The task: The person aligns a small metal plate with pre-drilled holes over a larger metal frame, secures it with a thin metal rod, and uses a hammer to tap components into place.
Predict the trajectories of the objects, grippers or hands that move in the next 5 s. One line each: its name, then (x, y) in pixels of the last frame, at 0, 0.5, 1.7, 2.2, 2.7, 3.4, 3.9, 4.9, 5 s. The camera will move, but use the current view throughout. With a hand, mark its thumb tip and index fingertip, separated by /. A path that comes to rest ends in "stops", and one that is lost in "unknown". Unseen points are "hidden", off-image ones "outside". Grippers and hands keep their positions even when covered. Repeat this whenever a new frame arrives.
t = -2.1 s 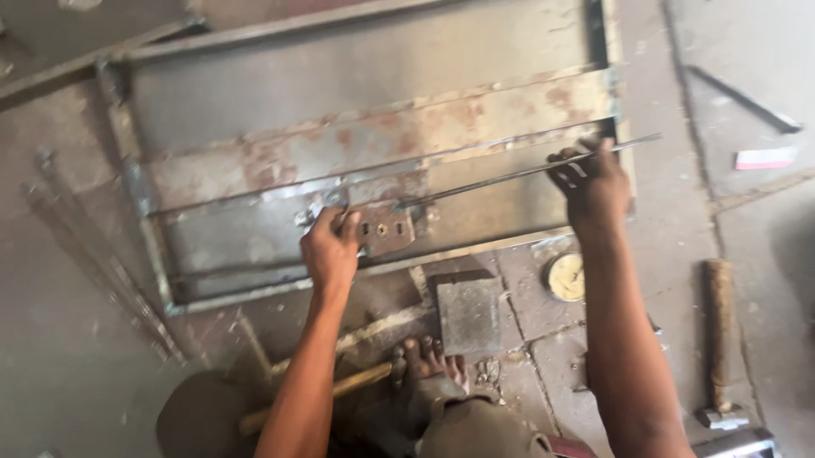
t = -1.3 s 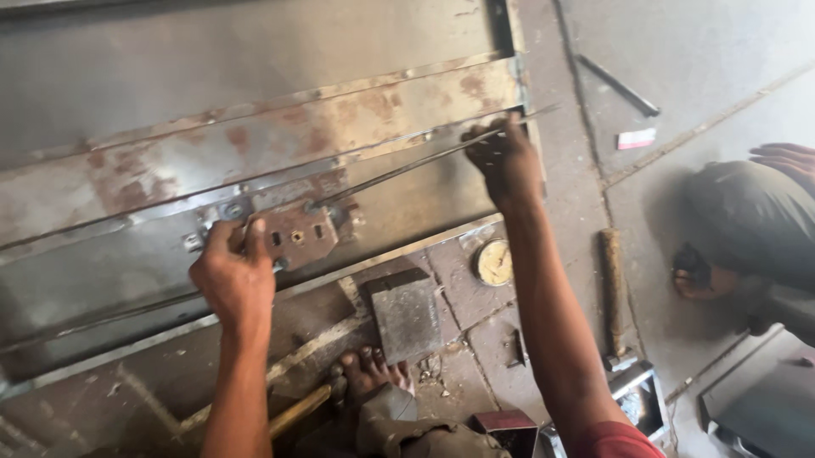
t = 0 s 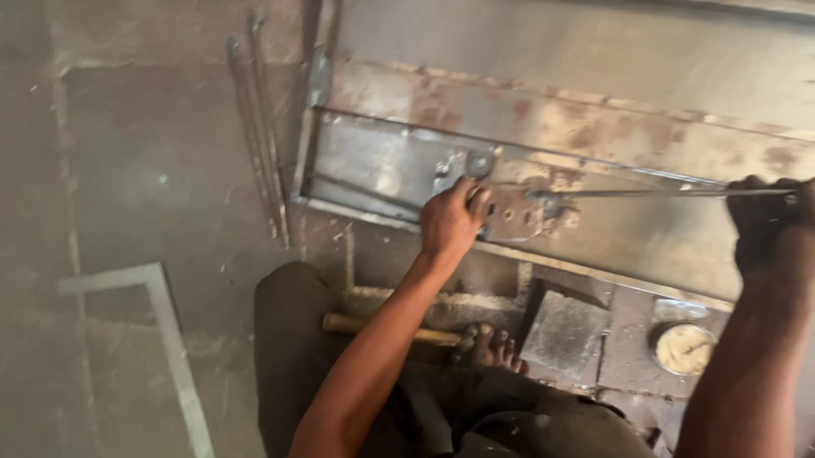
rusty lock plate: (508, 214) (513, 215) (538, 207) (540, 208) (555, 199) (548, 195) (555, 195) (564, 202) (565, 205)
thin steel locking rod: (669, 193) (687, 198) (700, 222) (697, 217) (703, 217) (708, 205) (721, 208) stops
thin steel locking rod: (376, 195) (380, 204) (412, 191) (406, 192) (431, 195) (434, 192) (433, 189) (430, 195) (417, 195)
left hand: (489, 190)/(476, 188) (494, 195)/(481, 193) (519, 185)/(510, 184) (521, 185)/(510, 185) (533, 182)/(521, 181) (528, 177)/(515, 176) (537, 176)/(522, 176) (543, 185)/(531, 182) (544, 190)/(528, 184)
right hand: (793, 192)/(773, 186) (811, 192)/(778, 193) outside/(790, 219) outside/(796, 219) outside/(792, 220) outside/(798, 207) outside outside/(802, 212) outside/(775, 227)

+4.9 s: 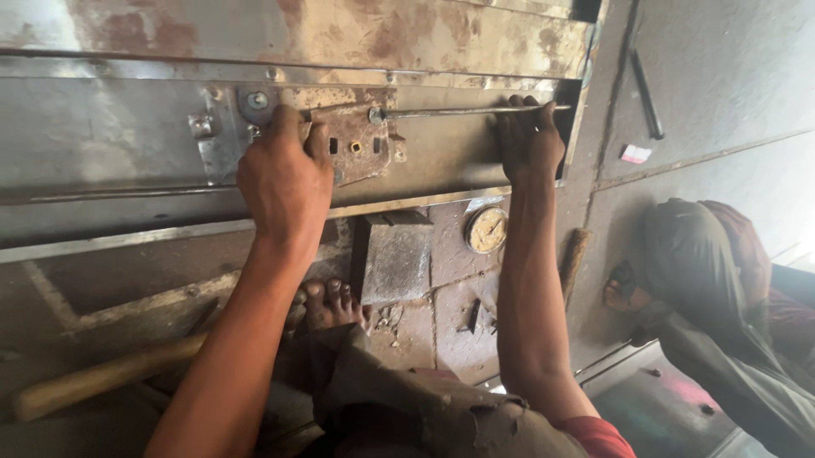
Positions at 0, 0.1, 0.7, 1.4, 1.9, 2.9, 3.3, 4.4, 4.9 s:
rusty lock plate: (353, 146) (356, 150) (344, 161) (351, 162) (347, 163) (349, 154) stops
thin steel locking rod: (140, 193) (107, 202) (146, 230) stops
wooden-handled ball-peen hammer: (166, 356) (166, 356) (166, 356) (166, 356) (166, 356) (166, 356) (166, 356) (192, 347) (326, 348)
left hand: (320, 129)/(301, 127) (324, 136)/(300, 132) (312, 151)/(288, 144) (317, 151)/(288, 132) (314, 155)/(298, 147) (349, 192)/(341, 116) (348, 193)/(345, 112) stops
right hand: (552, 106)/(526, 102) (546, 112)/(516, 121) (375, 157)/(382, 138) (391, 157)/(396, 138) (380, 158)/(380, 147) (385, 253)/(400, 223) (381, 254)/(394, 227) (269, 396)/(254, 349) (316, 353)/(303, 345)

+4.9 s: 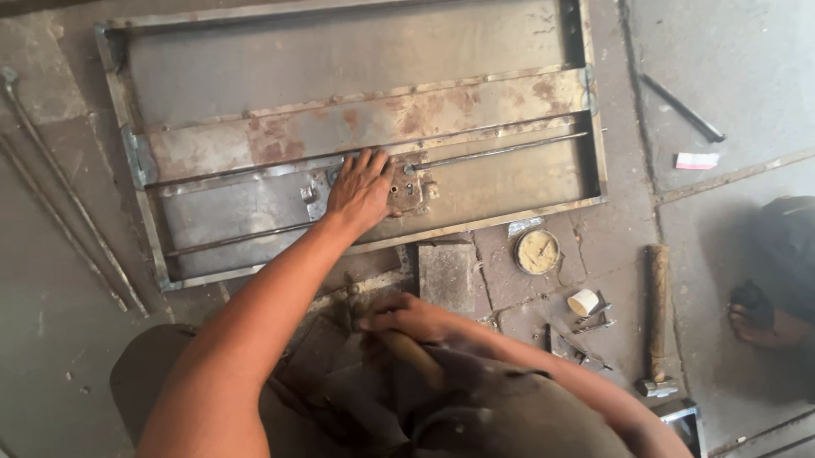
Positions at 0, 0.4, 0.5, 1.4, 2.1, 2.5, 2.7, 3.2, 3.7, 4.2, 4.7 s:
wooden-handled ball-peen hammer: (401, 346) (513, 207) (497, 215) (463, 198) (462, 207) (465, 182) (443, 197) (419, 317) (433, 334) stops
left hand: (395, 215)/(390, 158) (393, 202)/(393, 155) (386, 195)/(392, 155) (383, 182)/(392, 155) (380, 190)/(390, 164) (380, 189)/(389, 166) (382, 198)/(391, 173) (397, 214)/(393, 160) (392, 213)/(394, 163) stops
right hand: (363, 323)/(363, 324) (483, 235)/(521, 179) (484, 234)/(514, 183) (465, 212)/(457, 175) (469, 214)/(458, 182) (460, 202)/(451, 167) (448, 210)/(433, 176) (431, 335)/(425, 310) (436, 189)/(444, 203) (442, 178)/(446, 200) (443, 196)/(442, 200)

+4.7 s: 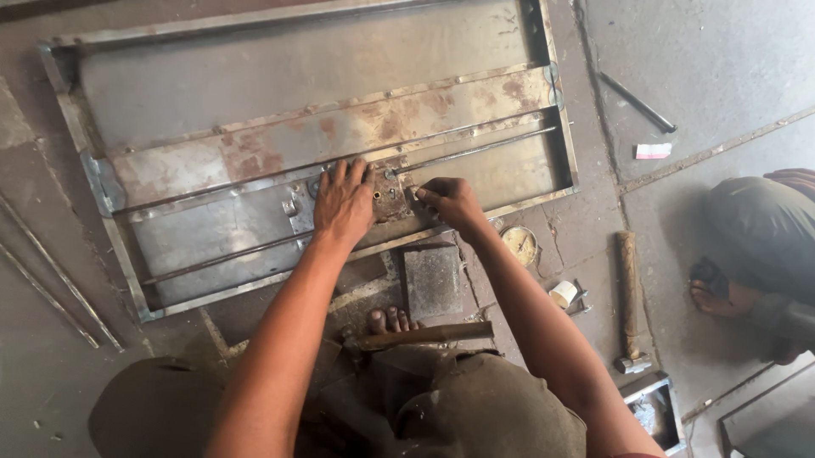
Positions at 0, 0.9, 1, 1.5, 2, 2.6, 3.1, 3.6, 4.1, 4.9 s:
rusty lock plate: (385, 197) (380, 193) (376, 194) (323, 183) (341, 197) (351, 193) stops
small oval plate with holes: hidden hidden hidden (478, 419) (478, 419) (401, 354) (339, 301) (240, 314) (347, 203) (345, 194)
left hand: (366, 210)/(369, 164) (383, 219)/(361, 169) (380, 216)/(356, 168) (334, 213)/(305, 182) (338, 243)/(314, 203) (308, 320)/(302, 300) (366, 287)/(366, 279) (250, 306)/(249, 295) (333, 212)/(326, 197) (331, 189)/(327, 172)
right hand: (420, 194)/(419, 198) (452, 179)/(447, 182) (474, 197)/(466, 194) (590, 312)/(597, 307) (454, 359)/(454, 342) (468, 414)/(476, 393) (473, 388)/(475, 376) (512, 331)/(508, 323) (494, 220)/(488, 204) (367, 181)/(359, 164)

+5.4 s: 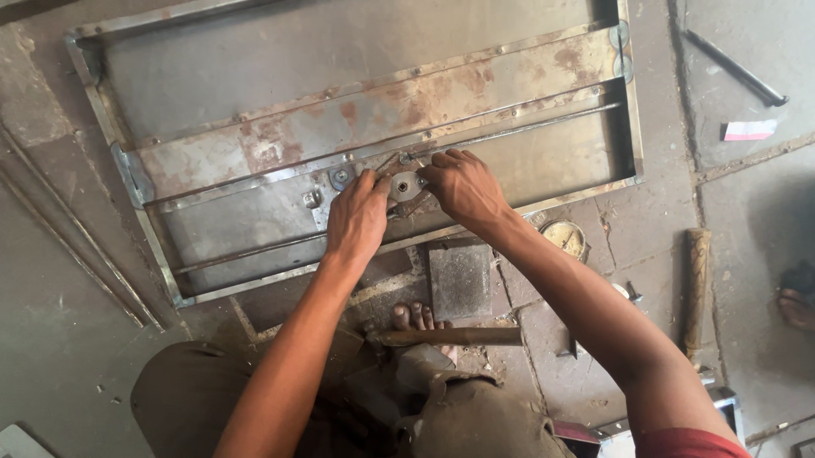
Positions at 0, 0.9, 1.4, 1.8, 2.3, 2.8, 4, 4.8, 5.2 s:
wooden-handled ball-peen hammer: (444, 336) (444, 336) (444, 336) (444, 336) (422, 345) (494, 300) (431, 238) (447, 253) (397, 340)
small oval plate with holes: (404, 187) (395, 155) (408, 187) (409, 186) (409, 184) (411, 188) (315, 210) (299, 205) (396, 194)
left hand: (381, 195)/(384, 176) (403, 178)/(383, 147) (390, 206)/(375, 170) (389, 200)/(382, 184) (399, 204)/(391, 172) (404, 208)/(393, 178) (323, 222)/(290, 207) (312, 221)/(275, 207) (389, 213)/(380, 176)
right hand: (424, 188)/(425, 178) (421, 182)/(422, 151) (416, 171)/(412, 174) (410, 170)/(410, 170) (436, 357)/(441, 331) (500, 322)/(498, 312) (465, 244)/(412, 231) (433, 263)/(455, 223) (423, 366)/(412, 322)

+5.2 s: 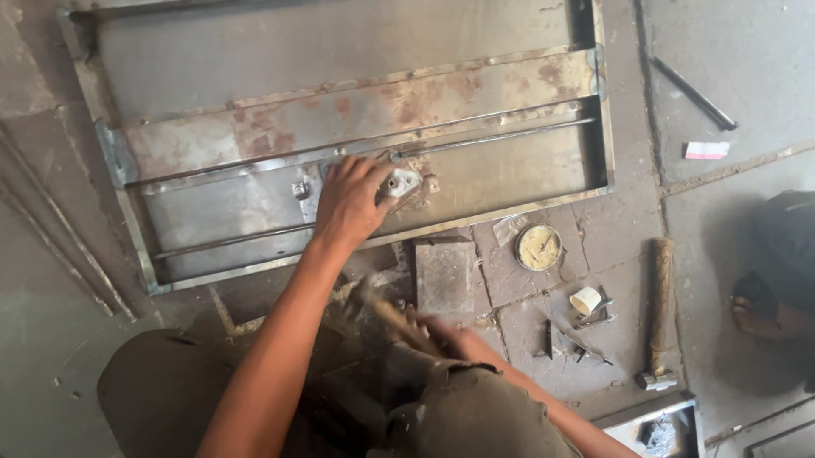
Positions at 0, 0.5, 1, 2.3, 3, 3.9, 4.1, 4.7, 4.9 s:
thin steel locking rod: (499, 137) (499, 137) (499, 137) (499, 137) (499, 137) (511, 127) stops
thin steel locking rod: (252, 235) (252, 235) (252, 235) (252, 235) (252, 235) (256, 217) stops
left hand: (395, 200)/(388, 163) (393, 192)/(389, 158) (400, 188)/(386, 157) (391, 184)/(386, 155) (386, 185)/(385, 163) (301, 219)/(289, 214) (299, 218)/(286, 209) (354, 221)/(369, 215) (363, 185)/(364, 181)
right hand: (429, 348)/(416, 306) (419, 332)/(422, 321) (445, 252)/(443, 233) (417, 168)/(414, 153) (412, 176)/(407, 155) (450, 144)/(455, 143) (458, 145)/(457, 139) (444, 171)/(442, 165) (431, 166)/(425, 155)

